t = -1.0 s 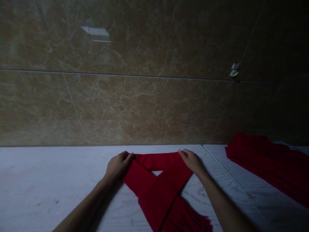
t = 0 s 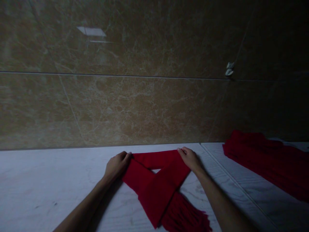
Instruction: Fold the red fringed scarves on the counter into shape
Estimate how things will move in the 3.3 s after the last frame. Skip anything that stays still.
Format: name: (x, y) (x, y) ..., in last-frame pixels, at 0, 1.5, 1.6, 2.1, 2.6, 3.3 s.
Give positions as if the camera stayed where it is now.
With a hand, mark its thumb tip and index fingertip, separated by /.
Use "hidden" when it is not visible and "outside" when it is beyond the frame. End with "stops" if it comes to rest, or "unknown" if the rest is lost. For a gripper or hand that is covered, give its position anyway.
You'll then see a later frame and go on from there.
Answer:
left hand: (131, 153)/(129, 161) (127, 154)/(124, 163) (128, 154)/(125, 163) (125, 152)/(123, 159) (120, 152)/(119, 159) (118, 150)/(120, 155)
right hand: (178, 148)/(182, 156) (188, 141)/(180, 147) (188, 141)/(180, 147) (187, 143)/(193, 154) (191, 148)/(196, 153) (190, 149)/(194, 152)

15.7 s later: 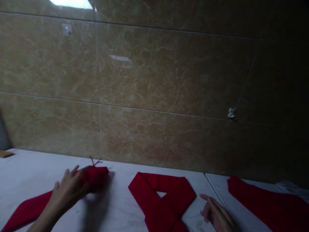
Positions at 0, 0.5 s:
red fringed scarf folded into a loop: (163, 208) (166, 186)
long red fringed scarf: (56, 197) (93, 174)
left hand: (88, 178)/(88, 167) (143, 173)/(141, 178)
right hand: (209, 197)/(199, 196) (184, 175)/(184, 182)

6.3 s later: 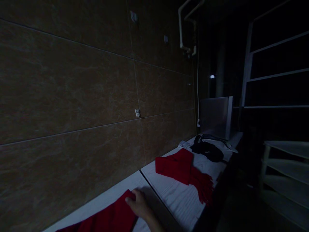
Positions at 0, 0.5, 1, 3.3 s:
red fringed scarf folded into a loop: (109, 219) (100, 230) (145, 197) outside
folded red fringed scarf: (182, 169) (182, 169) (182, 169) outside
right hand: (127, 201)/(128, 198) (129, 209)/(132, 197) (167, 167)/(165, 163) unknown

